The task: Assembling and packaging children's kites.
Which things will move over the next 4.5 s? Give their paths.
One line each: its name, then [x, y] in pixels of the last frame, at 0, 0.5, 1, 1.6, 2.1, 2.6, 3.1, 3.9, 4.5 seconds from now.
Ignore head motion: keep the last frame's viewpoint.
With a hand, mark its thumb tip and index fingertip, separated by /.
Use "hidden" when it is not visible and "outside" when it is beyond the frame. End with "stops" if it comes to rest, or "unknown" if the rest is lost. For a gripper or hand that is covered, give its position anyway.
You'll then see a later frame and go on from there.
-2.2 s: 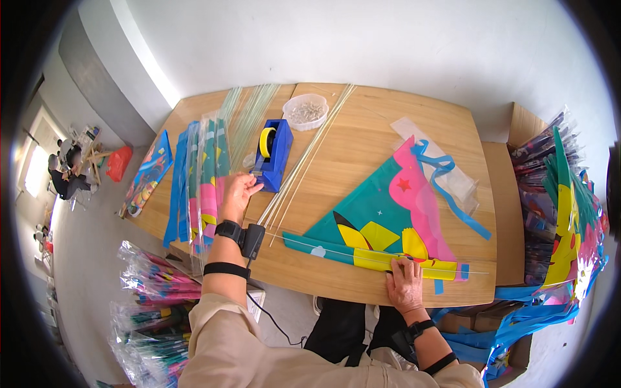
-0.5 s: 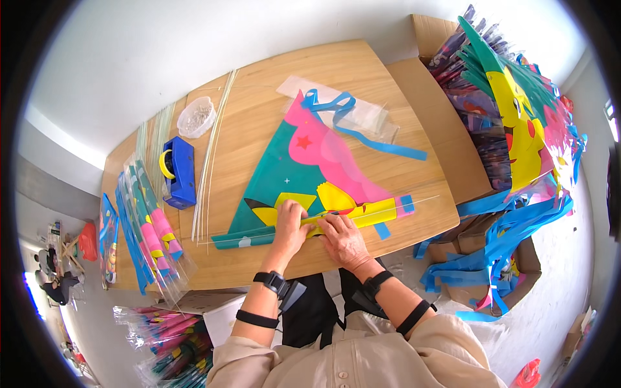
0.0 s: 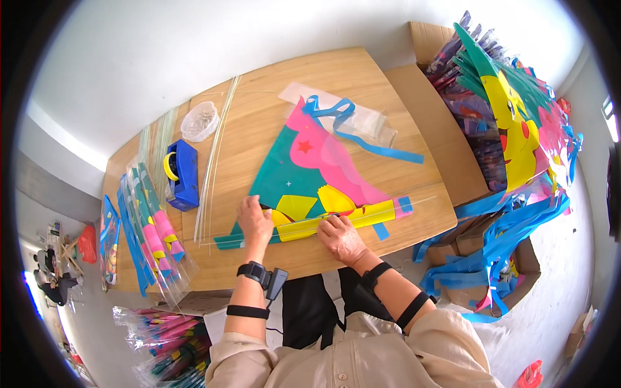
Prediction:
teal, pink and yellow kite with blue tails: [309, 191] [317, 201] [319, 201] [321, 203] [318, 203] [317, 200] [326, 213] [324, 212] [321, 211]
left hand: [270, 212]/[257, 197] [263, 231]/[250, 222] [259, 227]/[252, 224] [254, 235]/[250, 232] [252, 234]/[242, 231] [243, 232]/[237, 232] [245, 241]/[245, 240] [244, 243]/[246, 242] [224, 247]/[224, 243]
right hand: [325, 240]/[323, 233] [331, 250]/[328, 245] [329, 250]/[327, 245] [326, 249]/[326, 245] [325, 248]/[326, 245] [324, 248]/[326, 245] [323, 249]/[327, 244] [341, 241]/[345, 207] [339, 238]/[344, 210]

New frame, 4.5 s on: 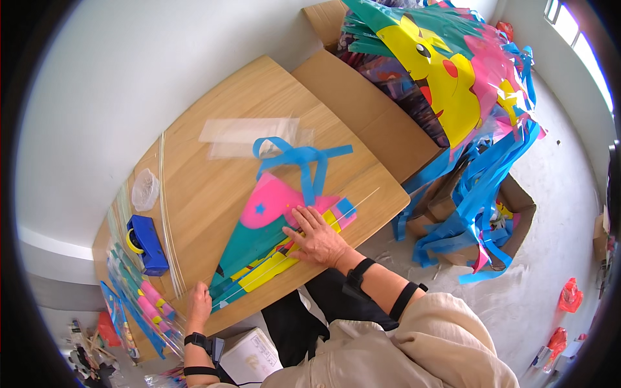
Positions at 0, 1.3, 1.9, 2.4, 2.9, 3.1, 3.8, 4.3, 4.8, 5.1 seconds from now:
left hand: [204, 294]/[203, 291] [208, 260]/[207, 255] [145, 161]/[150, 146] [157, 305]/[152, 289] [297, 200]/[285, 204] [305, 217]/[288, 217] [289, 214]/[283, 222] [257, 236]/[256, 225] [304, 218]/[298, 213] [300, 193]/[294, 191]

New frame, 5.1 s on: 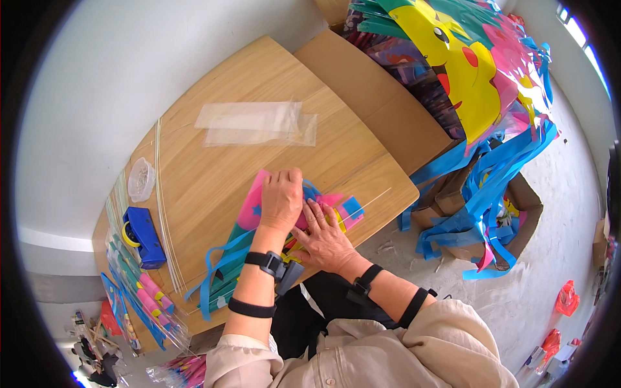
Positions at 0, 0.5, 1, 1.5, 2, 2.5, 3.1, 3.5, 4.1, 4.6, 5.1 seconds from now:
left hand: [302, 183]/[295, 181] [291, 200]/[289, 190] [213, 241]/[217, 238] [174, 290]/[168, 279] [299, 210]/[292, 204] [300, 212]/[290, 213] [288, 187]/[281, 192] [289, 198]/[279, 200] [295, 213]/[286, 218] [271, 236]/[265, 241] [270, 235]/[264, 238]
right hand: [294, 254]/[291, 223] [294, 254]/[290, 222] [293, 254]/[289, 224] [294, 253]/[291, 223] [297, 254]/[294, 225] [296, 254]/[294, 225] [295, 254]/[289, 223] [295, 253]/[290, 222] [295, 254]/[294, 224] [295, 253]/[301, 213] [295, 245]/[304, 205]

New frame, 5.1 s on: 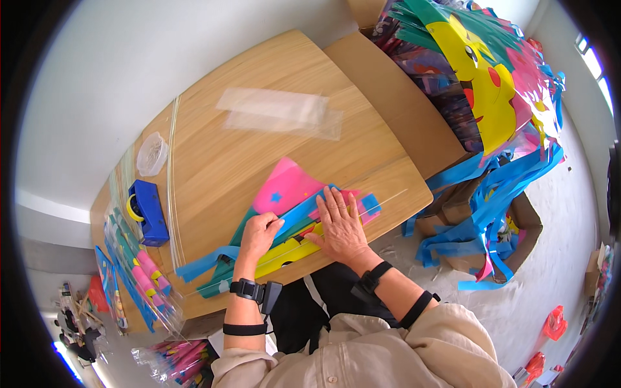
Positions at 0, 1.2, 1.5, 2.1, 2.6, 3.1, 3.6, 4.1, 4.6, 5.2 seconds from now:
left hand: [283, 224]/[275, 226] [232, 250]/[234, 246] [230, 255]/[228, 251] [226, 260]/[223, 260] [200, 272]/[201, 268] [256, 247]/[245, 243] [246, 248]/[238, 251] [249, 246]/[240, 247] [249, 240]/[246, 243] [236, 220]/[246, 234]

